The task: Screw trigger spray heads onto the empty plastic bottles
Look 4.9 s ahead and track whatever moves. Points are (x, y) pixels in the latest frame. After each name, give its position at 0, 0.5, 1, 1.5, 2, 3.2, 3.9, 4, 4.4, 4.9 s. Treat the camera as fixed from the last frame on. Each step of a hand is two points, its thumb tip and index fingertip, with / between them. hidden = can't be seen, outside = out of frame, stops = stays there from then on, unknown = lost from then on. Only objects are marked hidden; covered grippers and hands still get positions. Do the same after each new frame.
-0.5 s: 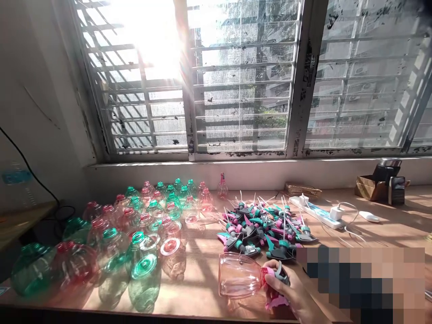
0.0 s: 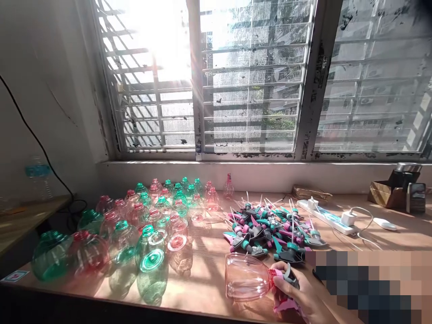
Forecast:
clear pink plastic bottle: (247, 278) (247, 273) (246, 268) (245, 268) stops
pink and grey trigger spray head: (286, 283) (286, 280) (285, 276) (285, 276) (284, 274) (285, 277) stops

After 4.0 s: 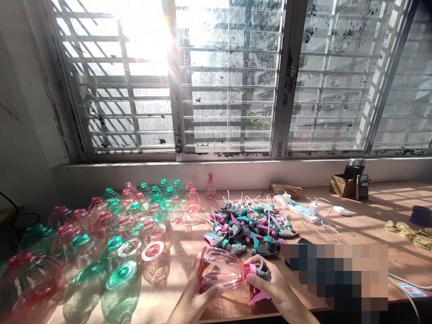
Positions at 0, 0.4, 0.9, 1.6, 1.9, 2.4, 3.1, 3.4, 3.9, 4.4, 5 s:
clear pink plastic bottle: (223, 269) (224, 267) (223, 268) (223, 267) (222, 268) (223, 269) (224, 270) (225, 267) (215, 270) stops
pink and grey trigger spray head: (260, 275) (260, 274) (259, 274) (260, 274) (258, 275) (259, 276) (261, 277) (261, 275) (251, 274) stops
left hand: (218, 281)/(203, 241) (222, 285)/(206, 240) (216, 281)/(207, 244) (221, 289)/(205, 241) (216, 285)/(207, 243) (220, 292)/(207, 243) (221, 287)/(210, 243) (224, 293)/(209, 245) (213, 286)/(209, 247) (206, 297)/(201, 248) (204, 296)/(200, 251)
right hand: (248, 275)/(248, 270) (248, 274)/(248, 268) (248, 273)/(248, 270) (248, 270)/(248, 268) (247, 275)/(247, 268) (249, 272)/(248, 268) (249, 273)/(249, 271) (249, 270)/(249, 269) (237, 270)/(239, 269) (237, 275)/(239, 273) (237, 274)/(238, 271)

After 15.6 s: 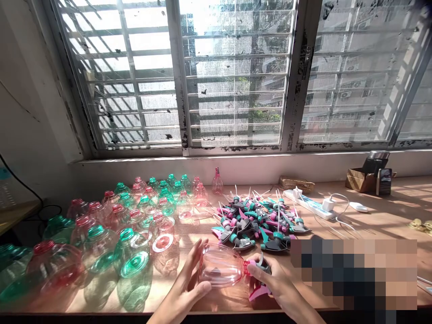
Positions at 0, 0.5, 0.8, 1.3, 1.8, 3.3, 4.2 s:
clear pink plastic bottle: (223, 265) (223, 263) (224, 257) (225, 256) (225, 254) (224, 258) (223, 268)
left hand: (207, 282)/(202, 242) (207, 278)/(202, 244) (206, 273)/(206, 245) (205, 271)/(206, 249) (204, 267)/(208, 253) (201, 265)/(205, 250) unknown
right hand: (247, 264)/(248, 270) (248, 263)/(249, 268) (249, 259)/(250, 266) (249, 258)/(251, 267) (253, 253)/(253, 277) (247, 266)/(249, 263) (247, 271)/(246, 268)

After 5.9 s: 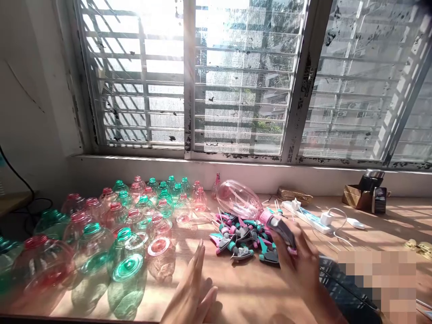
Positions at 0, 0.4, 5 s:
clear pink plastic bottle: (239, 200) (235, 166) (239, 190)
pink and grey trigger spray head: (278, 229) (242, 165) (241, 177)
left hand: (210, 285)/(201, 248) (208, 296)/(209, 253) (174, 243)/(170, 219)
right hand: (273, 232)/(271, 219) (241, 167)/(240, 163) (258, 301)/(245, 288)

